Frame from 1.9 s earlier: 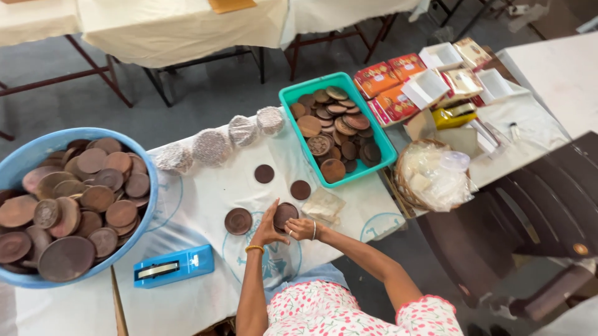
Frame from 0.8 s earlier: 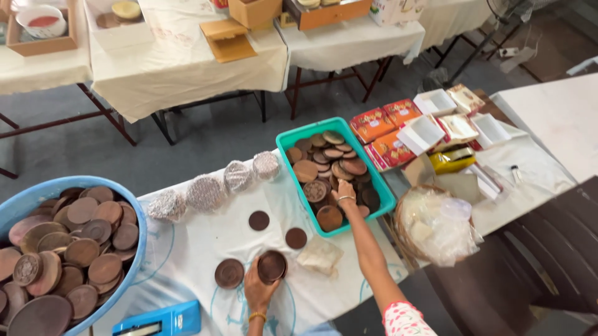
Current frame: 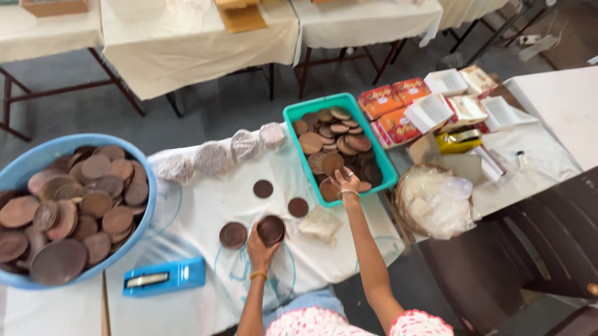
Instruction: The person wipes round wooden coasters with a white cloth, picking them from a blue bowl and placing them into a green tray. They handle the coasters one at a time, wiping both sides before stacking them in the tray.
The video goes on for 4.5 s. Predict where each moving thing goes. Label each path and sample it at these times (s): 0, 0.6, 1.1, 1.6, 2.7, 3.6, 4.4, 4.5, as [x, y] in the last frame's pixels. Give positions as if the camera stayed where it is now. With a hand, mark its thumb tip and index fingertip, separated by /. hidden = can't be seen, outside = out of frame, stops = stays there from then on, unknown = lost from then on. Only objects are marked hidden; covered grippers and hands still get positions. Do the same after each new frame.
plain brown wooden coaster: [333, 164] [270, 220] [266, 225] [325, 177] [335, 190] hidden hidden hidden
large golden patterned coaster: hidden hidden hidden hidden hidden [96, 193] [231, 204] [233, 204]
reddish wooden coaster: hidden hidden hidden hidden hidden hidden [126, 208] [104, 211]
left hand: [280, 243]/[255, 221] [267, 244]/[252, 216] [262, 239]/[253, 219] [199, 221]/[187, 213] [103, 197]/[78, 176] [108, 192]/[93, 193] [119, 201]/[104, 208] [114, 204]/[92, 211]
right hand: [337, 169]/[339, 164] [277, 218]/[281, 210] [270, 237]/[262, 211] [317, 184]/[330, 163] [330, 191]/[346, 175] [306, 189]/[323, 171] [241, 204]/[243, 196] [243, 205]/[246, 196]

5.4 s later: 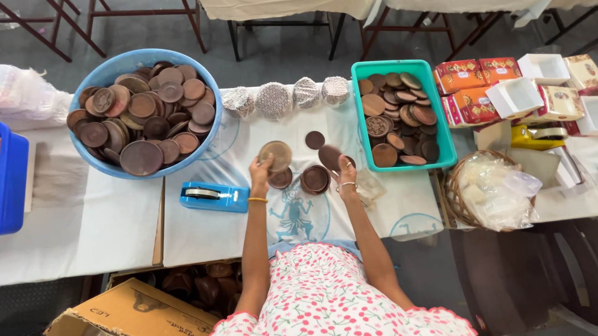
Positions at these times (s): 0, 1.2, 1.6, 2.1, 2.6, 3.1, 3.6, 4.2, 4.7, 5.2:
large golden patterned coaster: [275, 156] [191, 142] [186, 129] stops
dark carved wooden coaster: [332, 159] [305, 179] [305, 179] [305, 179] [305, 179] [305, 179] [305, 179] [305, 179] [305, 179] hidden
dark carved wooden coaster: hidden hidden hidden hidden hidden hidden hidden [151, 91] [286, 134] [315, 165]
left hand: [271, 154]/[268, 152] [187, 140]/[176, 135] [144, 134]/[134, 127] [145, 112]/[139, 113] [151, 118]/[145, 114] [171, 91]/[158, 81] [177, 85]/[151, 75] [161, 87]/[167, 90] [272, 132]/[282, 136] [285, 152]/[289, 150]
right hand: [342, 157]/[336, 155] [345, 192]/[344, 182] [356, 192]/[357, 181] [345, 184]/[346, 173] [331, 183]/[331, 174] [335, 191]/[336, 183] unknown

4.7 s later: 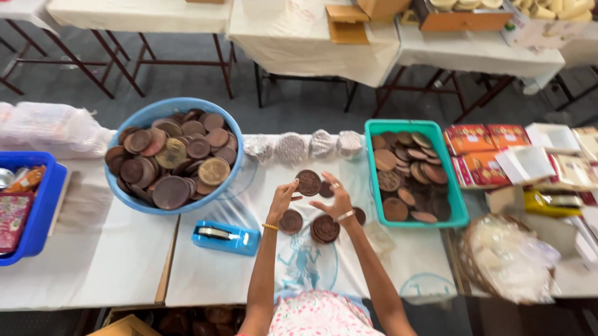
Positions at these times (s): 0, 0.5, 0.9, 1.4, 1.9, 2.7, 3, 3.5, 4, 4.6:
dark carved wooden coaster: [307, 183] [334, 215] [332, 225] stops
brown floral-carved wooden coaster: [388, 180] [388, 180] [388, 180] [388, 180] [388, 180] [388, 180] [390, 178] [355, 200] [326, 223] [322, 223]
left hand: [294, 179]/[303, 183] [304, 198]/[308, 196] [306, 208]/[305, 204] [304, 211]/[302, 206] [291, 210]/[288, 205] [256, 203]/[255, 198] [259, 203]/[257, 198] [280, 204]/[278, 198] [284, 208]/[282, 205] [312, 225]/[308, 211]
right hand: [312, 201]/[325, 173] [330, 228]/[337, 200] [332, 239]/[332, 211] [330, 241]/[331, 210] [384, 208]/[411, 199] [383, 192]/[388, 180] [388, 187]/[388, 186] [360, 212]/[362, 210] [334, 239]/[332, 235] [322, 241]/[334, 220]

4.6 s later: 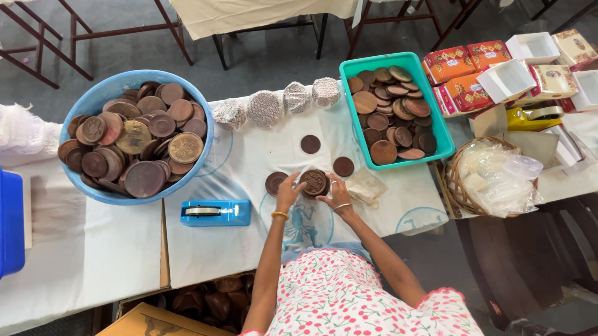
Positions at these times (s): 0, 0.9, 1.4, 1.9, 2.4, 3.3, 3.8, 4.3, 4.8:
brown floral-carved wooden coaster: [314, 181] [314, 179] [314, 183] [317, 181] [387, 140] [388, 154] stops
left hand: [304, 184]/[298, 172] [310, 189]/[302, 171] [307, 189]/[301, 177] [310, 186]/[303, 175] [313, 183]/[304, 175] [313, 200]/[304, 192] [311, 204]/[301, 196] stops
right hand: [317, 198]/[325, 175] [316, 199]/[318, 167] [320, 200]/[317, 168] [319, 198]/[318, 167] [371, 149]/[400, 133] [406, 122]/[408, 133] [413, 113]/[409, 113] [415, 132]/[432, 133] [379, 139]/[384, 117]

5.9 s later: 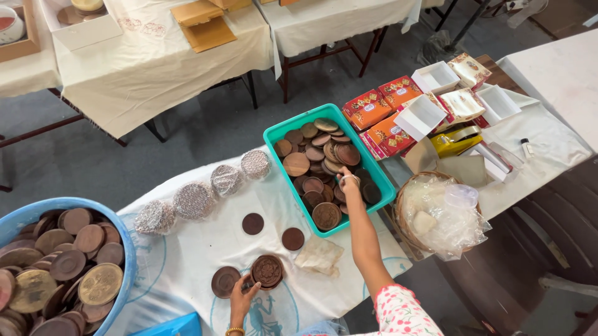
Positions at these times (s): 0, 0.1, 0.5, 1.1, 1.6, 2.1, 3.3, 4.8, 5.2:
round wooden coaster holder: [266, 272] [266, 272] [266, 272] [266, 272] [266, 272] [266, 272] [259, 260] [260, 272] [260, 272]
small tan wooden coaster: [335, 167] [340, 170] [328, 176] [271, 245] [260, 257] [262, 257] [261, 251] hidden [229, 285]
small stack of wooden coasters: hidden hidden hidden hidden hidden hidden hidden [235, 262] [195, 269]
left hand: [260, 281]/[250, 272] [260, 279]/[250, 271] [260, 269]/[250, 262] [254, 258]/[248, 252] [255, 261]/[245, 251] [261, 261]/[248, 247] [261, 272]/[239, 249] [217, 260]/[232, 252] [175, 271]/[192, 256]
right hand: [339, 166]/[343, 170] [346, 170]/[347, 174] [338, 184]/[341, 179] [285, 250]/[286, 250] [278, 270]/[272, 266] [273, 269]/[276, 243] [263, 246]/[250, 236] [231, 287]/[227, 250] [239, 300]/[226, 263]

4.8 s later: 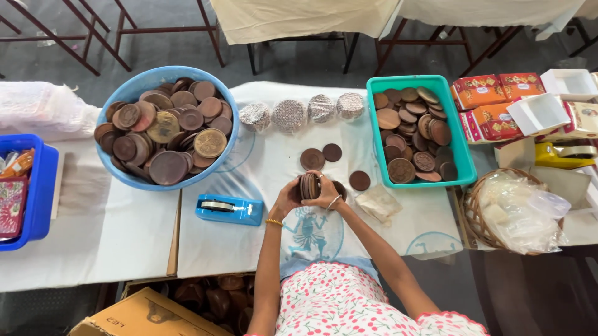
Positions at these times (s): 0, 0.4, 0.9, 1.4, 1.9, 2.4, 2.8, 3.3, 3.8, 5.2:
white wiping cloth: [378, 203] [378, 203] [381, 197] [364, 200] [330, 176] [330, 180] [330, 184] [328, 201] [350, 198] [349, 164]
small stack of wooden coasters: [309, 186] [273, 178] [286, 185] [313, 190] [320, 179] [325, 176] [321, 180] [320, 215] [339, 207] [342, 169]
left hand: [294, 178]/[305, 179] [259, 172]/[273, 167] [273, 176]/[283, 169] [304, 175]/[315, 171] [317, 171]/[332, 165] [325, 165]/[340, 161] [313, 173]/[323, 163] [313, 207]/[324, 197] [333, 191]/[347, 182] [334, 151]/[349, 146]
right hand: [303, 202]/[308, 171] [295, 222]/[294, 188] [359, 193]/[377, 178] [361, 198]/[365, 191] [326, 186]/[333, 169] [330, 177]/[339, 159] [329, 189]/[335, 177] [328, 208]/[327, 197] [348, 203]/[355, 195] [350, 169]/[348, 161]

